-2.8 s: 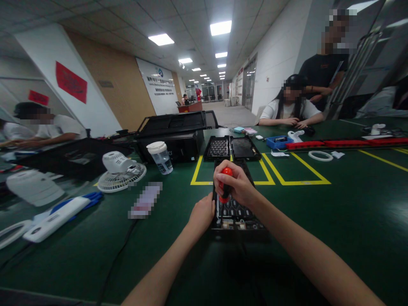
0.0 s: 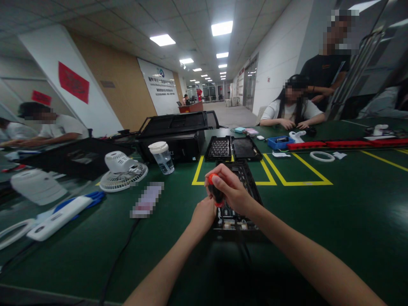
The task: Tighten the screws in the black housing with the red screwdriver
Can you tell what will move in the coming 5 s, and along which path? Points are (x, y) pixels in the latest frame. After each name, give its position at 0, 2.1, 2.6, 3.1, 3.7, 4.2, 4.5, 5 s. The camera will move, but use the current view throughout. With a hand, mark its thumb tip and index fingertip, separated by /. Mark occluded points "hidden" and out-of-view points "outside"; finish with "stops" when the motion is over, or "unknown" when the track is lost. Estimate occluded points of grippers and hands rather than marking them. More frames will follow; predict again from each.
red and black screwdriver: (217, 196) (220, 194) (219, 193) (221, 191) (227, 194) (225, 193) stops
right hand: (214, 179)/(210, 178) (210, 185)/(217, 185) (208, 188)/(215, 186) (212, 182)/(221, 182) (218, 182)/(218, 177) (227, 172)/(219, 181) (224, 172)/(216, 181) (223, 174)/(215, 181)

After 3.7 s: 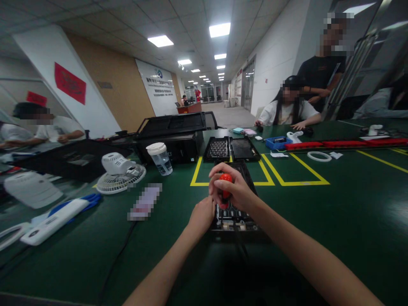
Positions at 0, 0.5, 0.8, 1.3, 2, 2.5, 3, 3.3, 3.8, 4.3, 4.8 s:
red and black screwdriver: (225, 196) (223, 195) (220, 194) (220, 196) (219, 197) (218, 199) stops
right hand: (216, 184)/(215, 178) (224, 173)/(216, 182) (222, 173)/(213, 182) (220, 175)/(212, 182) (216, 179)/(212, 183) (215, 180)/(213, 183) (215, 182)/(214, 182) (213, 184)/(213, 184) (211, 186)/(212, 186) (209, 189)/(212, 188) (214, 186)/(214, 184)

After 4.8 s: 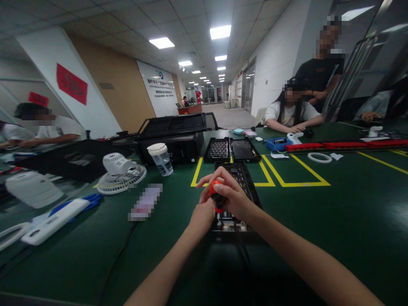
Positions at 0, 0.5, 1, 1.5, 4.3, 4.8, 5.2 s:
red and black screwdriver: (219, 201) (225, 195) (222, 194) (220, 194) (217, 188) (217, 189) (212, 191)
left hand: (217, 203)/(219, 197) (215, 202)/(216, 201) (214, 205)/(216, 208) (213, 205)/(215, 208) unknown
right hand: (215, 186)/(215, 184) (227, 177)/(216, 186) (221, 179)/(221, 191) (214, 177)/(212, 189) (206, 175)/(206, 187) (206, 176)/(205, 185) (211, 174)/(202, 185)

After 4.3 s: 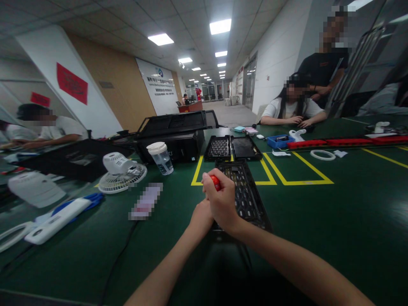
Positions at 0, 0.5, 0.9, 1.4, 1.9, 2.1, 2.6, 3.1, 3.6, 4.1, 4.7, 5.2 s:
red and black screwdriver: (216, 188) (216, 189) (211, 192) (219, 192) (216, 195) (215, 194) (214, 197) (215, 195) (217, 195) (215, 196) (218, 197) (221, 192)
right hand: (205, 175)/(205, 187) (205, 176)/(204, 185) (211, 174)/(201, 185) (218, 170)/(212, 178) (213, 175)/(204, 187) (214, 173)/(206, 185) (209, 178)/(202, 189) (212, 175)/(204, 185) (214, 175)/(206, 183) (212, 176)/(205, 182) (215, 175)/(208, 181) (221, 171)/(212, 179)

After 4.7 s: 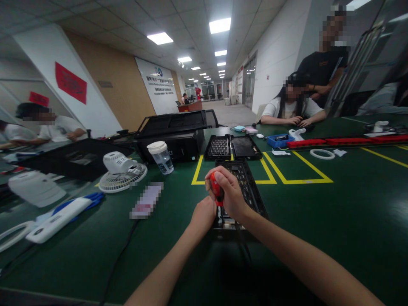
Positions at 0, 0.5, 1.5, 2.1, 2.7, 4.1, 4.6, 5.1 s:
red and black screwdriver: (219, 195) (222, 190) (218, 193) (215, 196) (217, 197) (213, 184) (215, 184) (217, 194)
right hand: (216, 173)/(209, 179) (222, 170)/(213, 177) (216, 179)/(216, 191) (205, 181)/(206, 196) (207, 179)/(205, 193) (202, 175)/(199, 187) (206, 174)/(204, 186) (217, 169)/(210, 178)

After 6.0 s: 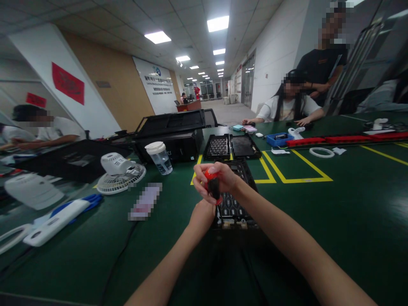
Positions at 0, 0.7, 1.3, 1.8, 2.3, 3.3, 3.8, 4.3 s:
left hand: (214, 202)/(216, 200) (213, 204)/(216, 206) (212, 204)/(216, 206) (213, 204)/(216, 205) (211, 205)/(213, 209) unknown
right hand: (211, 172)/(208, 179) (204, 177)/(206, 190) (203, 178)/(202, 192) (204, 176)/(202, 189) (205, 175)/(203, 186) (205, 175)/(203, 187) (206, 179)/(203, 189) (215, 173)/(204, 184)

